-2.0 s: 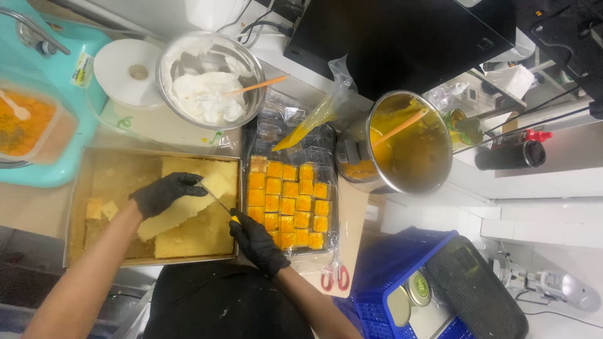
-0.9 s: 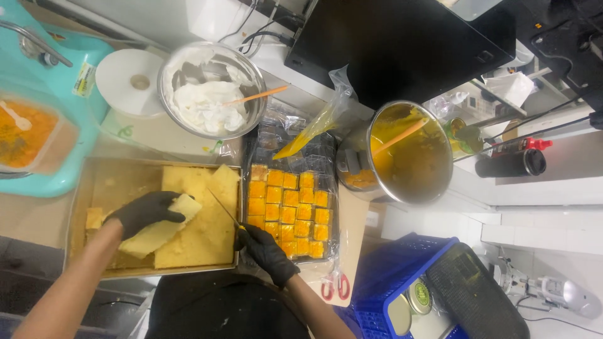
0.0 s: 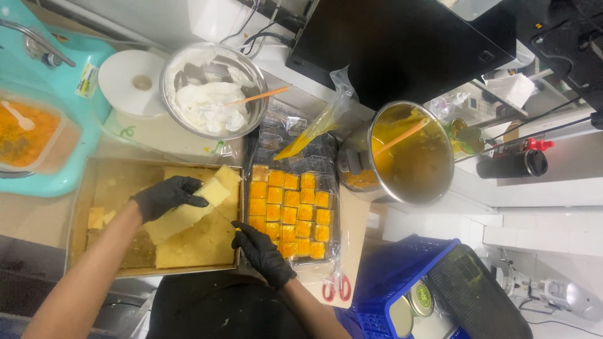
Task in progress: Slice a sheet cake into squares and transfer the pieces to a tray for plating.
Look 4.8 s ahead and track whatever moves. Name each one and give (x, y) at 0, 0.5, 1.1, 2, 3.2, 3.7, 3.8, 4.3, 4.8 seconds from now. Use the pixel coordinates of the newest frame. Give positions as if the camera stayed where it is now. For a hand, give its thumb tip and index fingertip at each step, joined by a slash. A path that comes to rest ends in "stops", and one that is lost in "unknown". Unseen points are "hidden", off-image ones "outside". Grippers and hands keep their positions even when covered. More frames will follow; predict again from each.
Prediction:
yellow-handled knife: (227, 219) (227, 218) (223, 212) (240, 243) (212, 235) stops
sponge cake strip: (184, 215) (184, 214) (183, 219) (198, 205) stops
sponge cake square: (214, 192) (216, 191) (217, 193) (241, 202) (275, 207) (277, 209) (278, 210) (276, 212) (272, 210)
left hand: (204, 203)/(204, 194) (207, 203)/(200, 197) (206, 205)/(201, 195) (239, 202)/(230, 193) (276, 211)/(276, 195) (273, 212)/(274, 205) (274, 210)/(273, 204) (266, 207)/(262, 209) (227, 170)/(224, 151)
right hand: (237, 234)/(235, 222) (233, 232)/(235, 225) (237, 226)/(236, 218) (230, 252)/(229, 231) (278, 215)/(281, 196) (279, 212)/(279, 201) (278, 206)/(285, 199) (277, 213)/(281, 205) (268, 211)/(274, 206)

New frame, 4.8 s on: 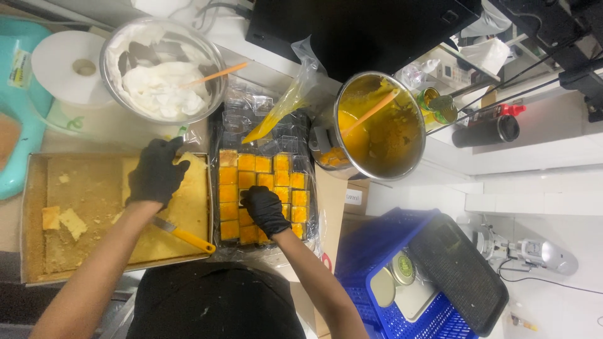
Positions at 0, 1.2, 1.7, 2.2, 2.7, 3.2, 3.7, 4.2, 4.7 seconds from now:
yellow-handled knife: (172, 229) (172, 229) (172, 229) (172, 229) (172, 229) (172, 229) (172, 229) (199, 220) (199, 215)
sponge cake square: (186, 162) (250, 214) stops
left hand: (186, 159)/(182, 140) (250, 215)/(249, 204) (250, 218)/(250, 200) (249, 217)/(250, 199) (248, 211)/(233, 194) (153, 193)/(145, 173) (163, 204)/(156, 190) (157, 201)/(154, 188) (160, 201)/(162, 188)
right hand: (240, 198)/(246, 193) (255, 218)/(263, 206) (252, 215)/(257, 205) (250, 204)/(262, 200) (255, 218)/(256, 212) (243, 222)/(242, 211) (206, 237)/(203, 222) (212, 238)/(208, 219) (209, 229)/(207, 217)

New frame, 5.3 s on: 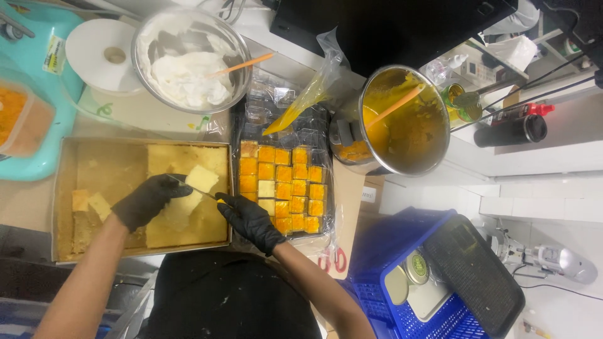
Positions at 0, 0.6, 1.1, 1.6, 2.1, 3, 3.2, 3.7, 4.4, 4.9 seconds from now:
yellow-handled knife: (210, 196) (228, 206) (232, 219) (220, 213) stops
sponge cake strip: (184, 204) (165, 205) (165, 205) (165, 205) (165, 205) (165, 205) (165, 205) (165, 205) (165, 205) (171, 204)
sponge cake square: (202, 179) (201, 158) (215, 156) (256, 186) (296, 208) (300, 209) (298, 209) (296, 208) stops
left hand: (188, 192)/(185, 182) (194, 171)/(183, 151) (222, 166)/(213, 142) (261, 197)/(252, 175) (298, 215)/(296, 197) (300, 206)/(297, 191) (300, 204)/(294, 191) (292, 206)/(291, 196) (275, 203)/(273, 200) (189, 197)/(171, 169)
right hand: (221, 209)/(221, 197) (241, 220)/(242, 214) (245, 234)/(246, 222) (265, 218)/(265, 212) (302, 220)/(308, 206) (298, 210)/(301, 199) (295, 205)/(301, 197) (295, 206)/(297, 200) (289, 207)/(296, 205) (288, 212)/(289, 207)

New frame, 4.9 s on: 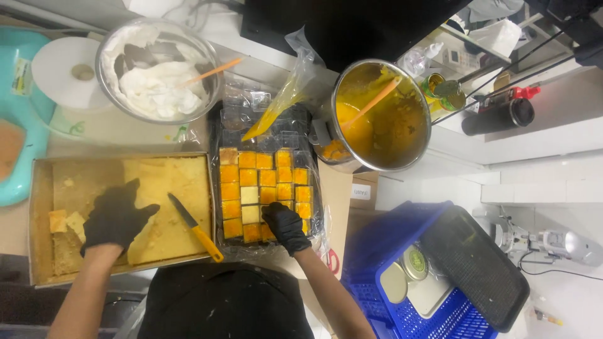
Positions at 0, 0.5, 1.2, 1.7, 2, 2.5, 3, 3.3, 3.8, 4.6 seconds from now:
yellow-handled knife: (194, 226) (194, 226) (198, 218) (202, 220) (202, 222) (180, 212) (185, 223) stops
sponge cake strip: (143, 216) (151, 215) (175, 208) (179, 209) (177, 210) (166, 225) (155, 202) stops
sponge cake square: hidden hidden hidden (183, 195) (182, 196) (176, 194) (143, 177) (245, 196) (293, 200) (290, 213)
left hand: (155, 210)/(135, 182) (163, 224)/(143, 215) (168, 208)/(168, 196) (172, 212)/(170, 198) (170, 215)/(172, 198) (168, 209)/(170, 205) (132, 187)/(133, 182) (240, 206)/(238, 189) (291, 203)/(292, 192) (289, 206)/(283, 191)
right hand: (265, 216)/(266, 211) (200, 233)/(210, 215) (216, 234)/(202, 219) (213, 234)/(210, 222) (213, 233)/(209, 222) (191, 221)/(187, 210) (203, 239)/(191, 219) (249, 208)/(259, 187) (292, 207)/(299, 198) (296, 210)/(294, 200)

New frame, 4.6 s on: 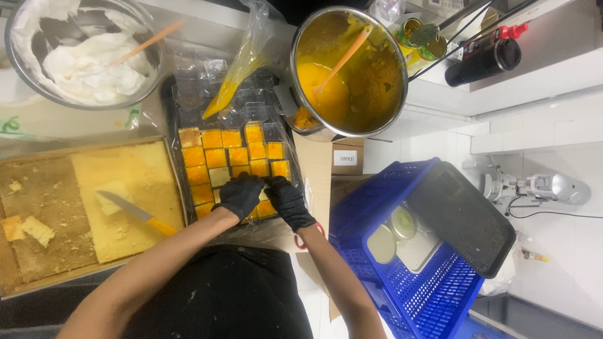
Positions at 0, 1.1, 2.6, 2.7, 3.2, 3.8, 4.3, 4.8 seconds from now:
yellow-handled knife: (143, 216) (143, 216) (146, 208) (146, 207) (136, 191) (141, 208) (128, 198) (135, 209)
sponge cake strip: (113, 198) (113, 198) (84, 191) (84, 191) (105, 190) (85, 191) (83, 195) (78, 203)
thin cake trimming: hidden hidden hidden hidden hidden (102, 181) (97, 178) (117, 190)
left hand: (263, 186)/(255, 171) (235, 179)/(222, 175) (94, 210)/(72, 177) (96, 206)/(68, 180) (99, 186)/(89, 179) (80, 180)/(76, 166) (81, 186)/(77, 173) (64, 213)/(66, 191)
right hand: (269, 190)/(265, 180) (263, 194)/(262, 179) (143, 233)/(141, 225) (146, 224)/(142, 211) (139, 209)/(137, 190) (143, 222)/(136, 199) (127, 213)/(120, 183) (143, 228)/(141, 200)

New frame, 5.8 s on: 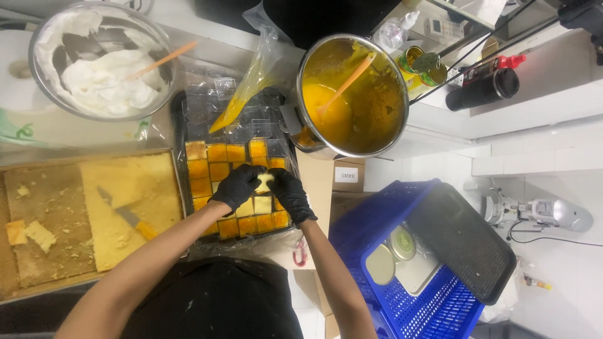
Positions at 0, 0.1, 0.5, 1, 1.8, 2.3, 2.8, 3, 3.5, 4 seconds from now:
yellow-handled knife: (133, 218) (133, 218) (133, 218) (133, 218) (133, 218) (133, 218) (141, 217) (149, 224) (154, 253) (110, 208)
left hand: (261, 180)/(263, 169) (263, 182)/(264, 171) (265, 179)/(264, 172) (266, 187)/(264, 170) (125, 196)/(123, 189) (101, 233)/(82, 221) (91, 206)/(87, 193) (105, 187)/(98, 172) (138, 206)/(130, 167) (49, 193)/(31, 171)
right hand: (264, 184)/(269, 171) (265, 183)/(270, 173) (269, 180)/(274, 172) (265, 184)/(272, 174) (264, 189)/(263, 182) (266, 188)/(267, 184) (157, 243)/(155, 219) (162, 251)/(166, 227) (166, 277)/(174, 263) (114, 235)/(123, 207)

